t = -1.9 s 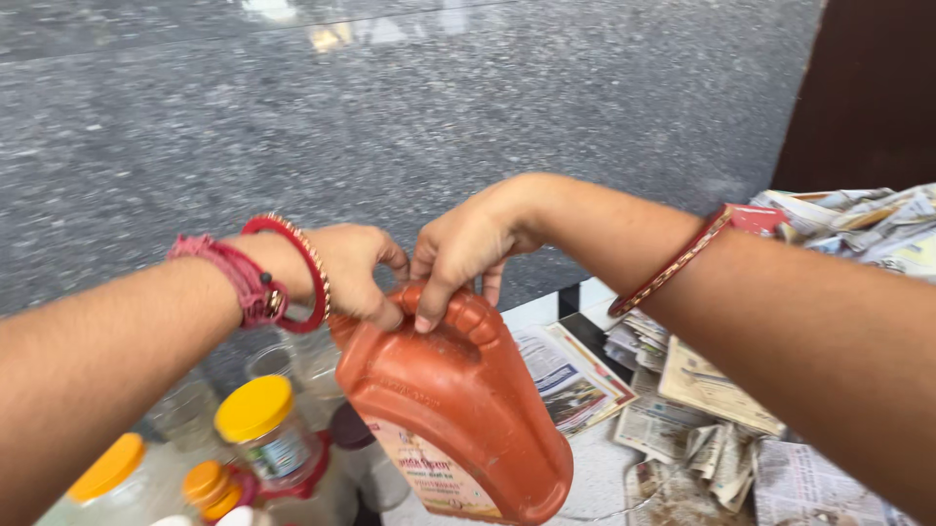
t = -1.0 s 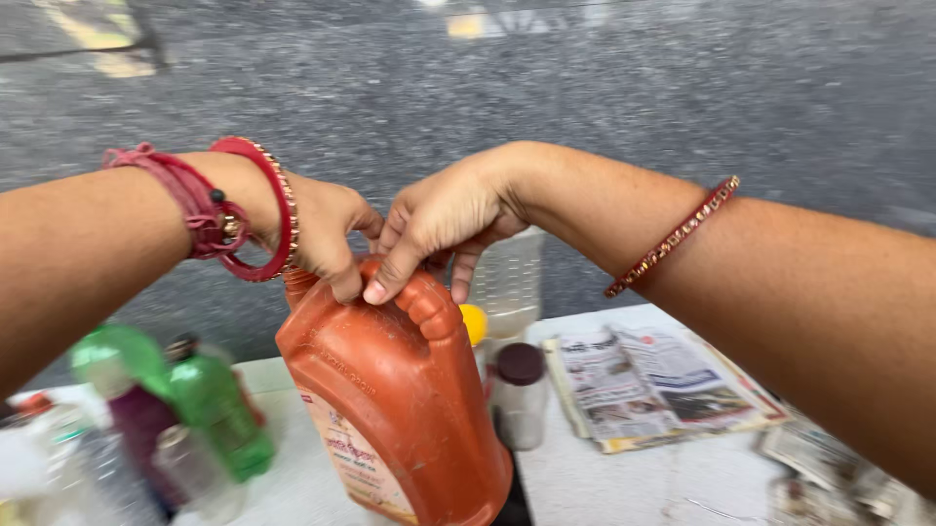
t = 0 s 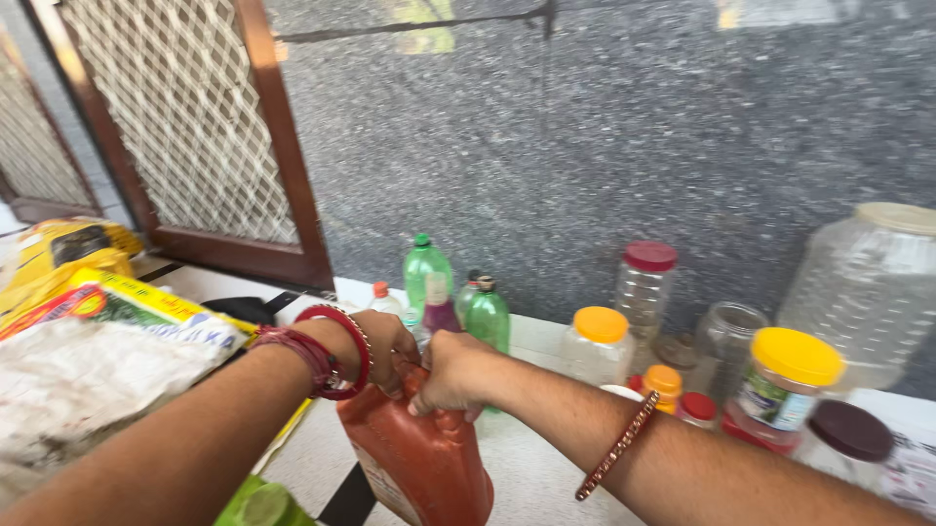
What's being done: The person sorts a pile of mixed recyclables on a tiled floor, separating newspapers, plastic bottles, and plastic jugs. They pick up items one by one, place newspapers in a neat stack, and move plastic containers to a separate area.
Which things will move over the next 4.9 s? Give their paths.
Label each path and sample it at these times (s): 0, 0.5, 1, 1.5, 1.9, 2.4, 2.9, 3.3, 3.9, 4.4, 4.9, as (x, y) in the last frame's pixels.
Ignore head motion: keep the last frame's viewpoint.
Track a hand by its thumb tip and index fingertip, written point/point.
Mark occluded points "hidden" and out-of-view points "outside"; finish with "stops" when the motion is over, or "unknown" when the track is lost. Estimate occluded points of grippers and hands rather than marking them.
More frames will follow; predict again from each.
orange plastic jug: (420, 453) (357, 461) (323, 475) (312, 500) (306, 518) (302, 513) (300, 503) hidden hidden hidden hidden
left hand: (389, 400)/(408, 367) (346, 410)/(357, 392) (316, 436)/(329, 415) (302, 457)/(314, 438) (273, 487)/(294, 454) (282, 477)/(299, 446) (410, 373)/(421, 363) (707, 405)/(704, 389) outside outside outside
right hand: (411, 413)/(431, 385) (360, 433)/(380, 412) (334, 456)/(344, 438) (321, 479)/(334, 460) (297, 503)/(312, 470) (299, 504)/(308, 480) (419, 397)/(418, 373) (754, 456)/(740, 427) outside outside outside

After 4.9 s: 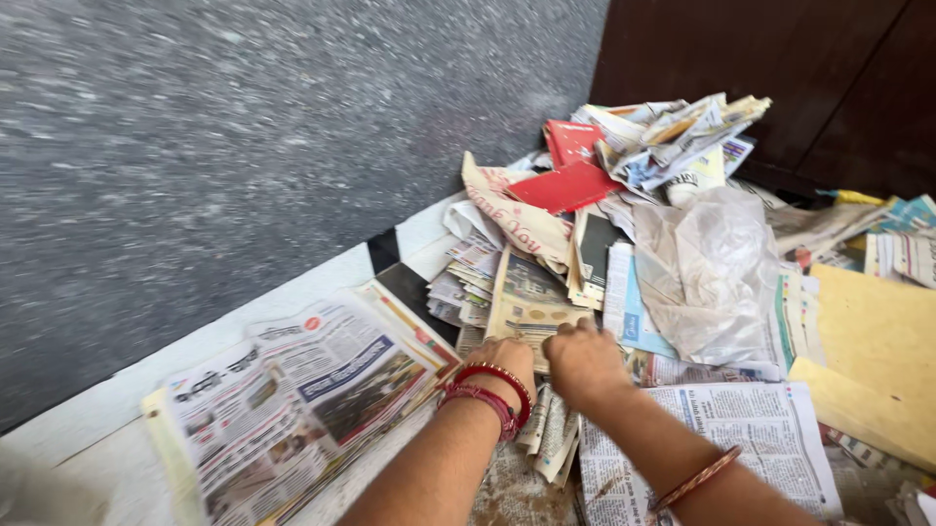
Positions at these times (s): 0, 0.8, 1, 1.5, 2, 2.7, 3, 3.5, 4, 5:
yellowed newspaper with 'DO NOT APPLY' ad: (534, 302) (533, 265) (581, 261) (672, 262) (736, 339) outside (827, 401) (222, 276) (250, 352) (295, 372)
left hand: (516, 388)/(514, 370) (515, 350)/(510, 332) (564, 320)/(553, 302) (675, 281)/(633, 299) (654, 230)/(614, 242) (698, 311)/(658, 195) (614, 238)/(621, 230) (320, 318)/(334, 279) (315, 400)/(322, 369) (368, 445)/(340, 385)
right hand: (568, 375)/(561, 363) (568, 320)/(565, 306) (637, 275)/(649, 276) (699, 280)/(692, 292) (735, 331)/(728, 320) (836, 254)/(812, 243) (691, 257)/(686, 238) (424, 290)/(393, 255) (372, 361)/(339, 331) (430, 385)/(394, 354)

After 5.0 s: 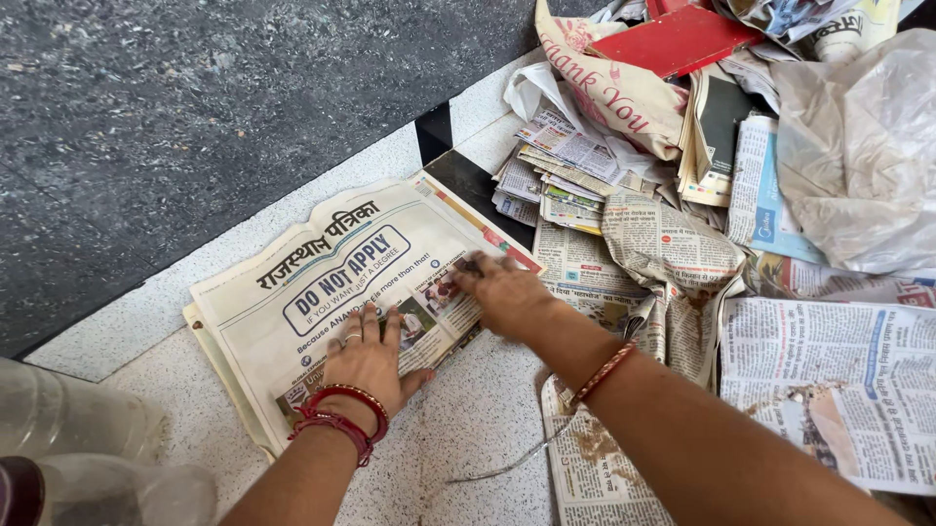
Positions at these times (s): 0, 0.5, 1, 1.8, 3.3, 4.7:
yellowed newspaper with 'DO NOT APPLY' ad: (351, 300) (318, 316) (318, 316) (318, 316) (318, 316) hidden
white Hindi newspaper: (834, 387) (834, 387) (834, 387) (931, 361) outside (336, 280)
crumpled newspaper with purple ad: (676, 278) (676, 278) (651, 274) (646, 319) stops
left hand: (431, 376)/(390, 307) (435, 375)/(400, 308) (608, 340)/(567, 290) (891, 294)/(859, 269) (562, 137)/(581, 77) (377, 396)/(364, 321)
right hand: (497, 307)/(451, 270) (510, 319)/(462, 291) (643, 279)/(639, 262) outside/(929, 259) (832, 51)/(829, 40) (465, 289)/(493, 245)

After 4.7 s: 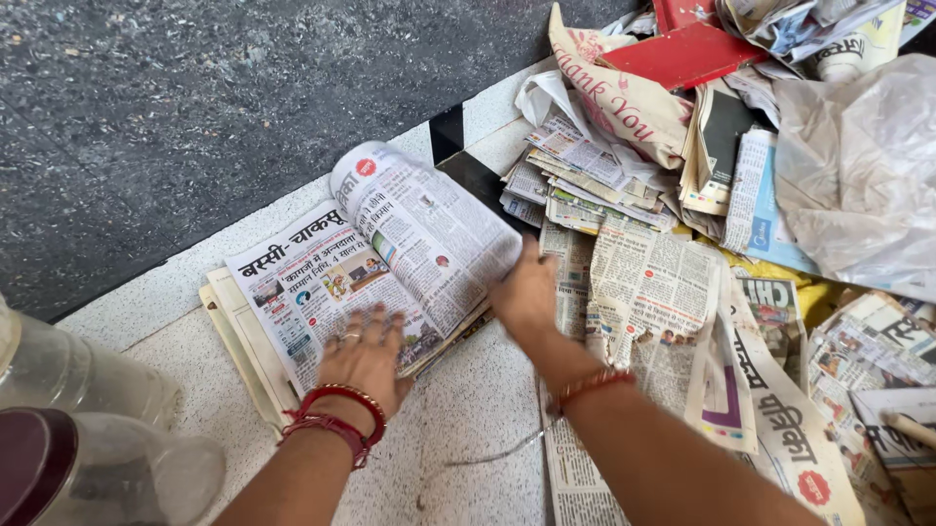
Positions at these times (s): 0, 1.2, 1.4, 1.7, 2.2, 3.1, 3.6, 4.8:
white Hindi newspaper: (373, 270) (387, 283) stops
crumpled newspaper with purple ad: (658, 314) (658, 314) (658, 314) (699, 289) (733, 265) outside outside (428, 153)
left hand: (406, 388)/(395, 313) (593, 310)/(570, 291) (695, 312)/(658, 299) (734, 347)/(676, 305) (690, 308)/(671, 287) outside outside/(932, 8) (365, 204)/(400, 147)
right hand: (494, 286)/(523, 244) (646, 290)/(638, 253) (727, 321)/(714, 298) (717, 338)/(721, 306) (716, 302)/(715, 310) outside outside (605, 167)/(583, 152)

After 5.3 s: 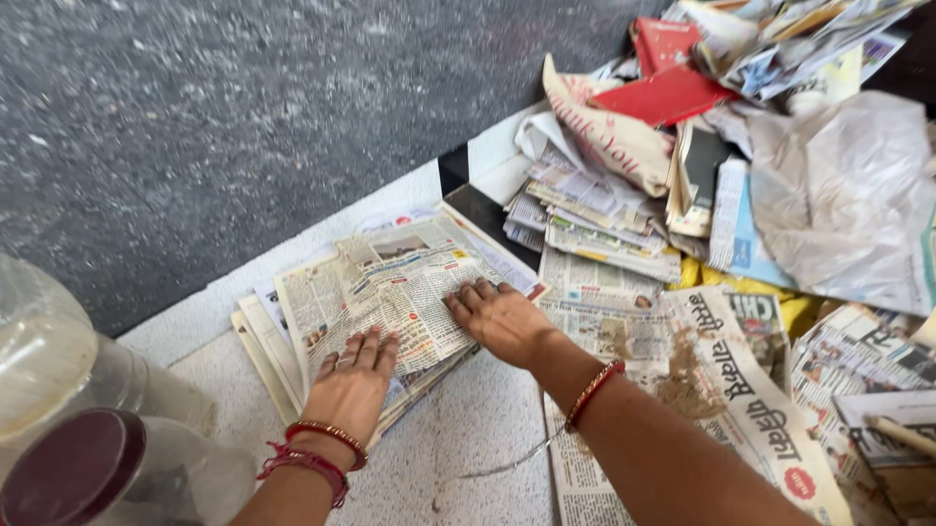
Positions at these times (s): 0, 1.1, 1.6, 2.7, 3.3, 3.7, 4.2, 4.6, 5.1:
crumpled newspaper with purple ad: (388, 300) (380, 317) (397, 332) stops
dirt-stained newspaper with car ad: (695, 402) (695, 402) (695, 402) (723, 435) (903, 407) outside outside outside outside
left hand: (366, 377)/(389, 331) (457, 400)/(435, 330) (472, 390)/(446, 316) (585, 379)/(567, 382) (722, 268)/(690, 267) (826, 219)/(780, 220) (854, 136)/(878, 120) (837, 159)/(826, 149) (868, 61)/(736, 51)
right hand: (481, 319)/(455, 293) (526, 339)/(475, 304) (538, 344)/(491, 301) (619, 413)/(643, 396) (819, 379)/(782, 353) outside/(926, 203) outside outside outside

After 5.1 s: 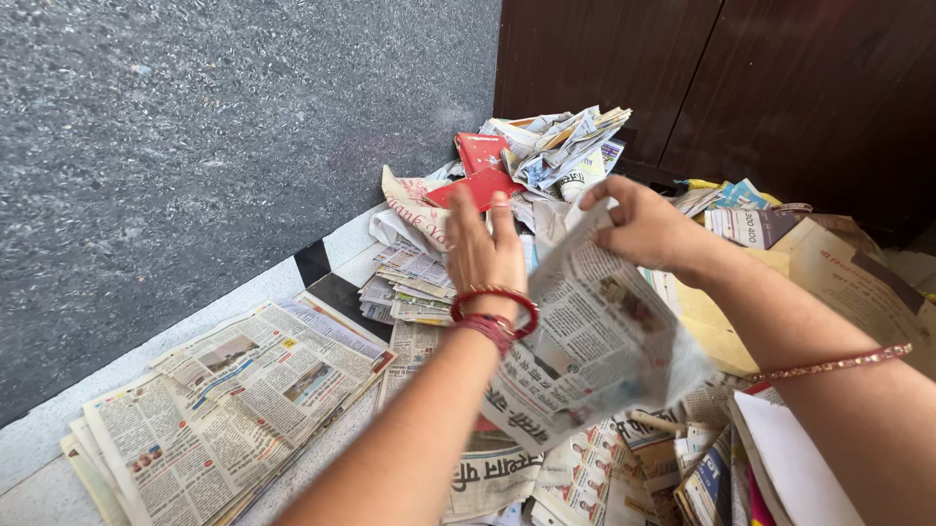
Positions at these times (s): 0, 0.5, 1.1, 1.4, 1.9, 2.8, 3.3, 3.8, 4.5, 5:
dirt-stained newspaper with car ad: (592, 336) (542, 309) (281, 257) (162, 352) (216, 388) stops
small folded newspaper: (409, 358) (409, 358) (409, 358) (409, 358) (409, 358) (409, 358) (429, 346) (468, 316) (499, 271) (499, 276)
left hand: (503, 194)/(456, 185) (524, 241)/(521, 250) (272, 268)/(267, 242) (242, 348)/(239, 306) (288, 446)/(286, 392) (346, 430)/(326, 380) (432, 418)/(429, 385) (443, 337)/(434, 321) (496, 279)/(495, 288) (456, 279)/(460, 279)
right hand: (599, 240)/(582, 211) (551, 208)/(540, 209) (350, 255)/(338, 230) (298, 303)/(290, 292) (346, 388)/(361, 364) (388, 408)/(391, 390) (468, 404)/(456, 380) (529, 299)/(523, 297) (496, 330)/(527, 288) (534, 295)/(533, 302)

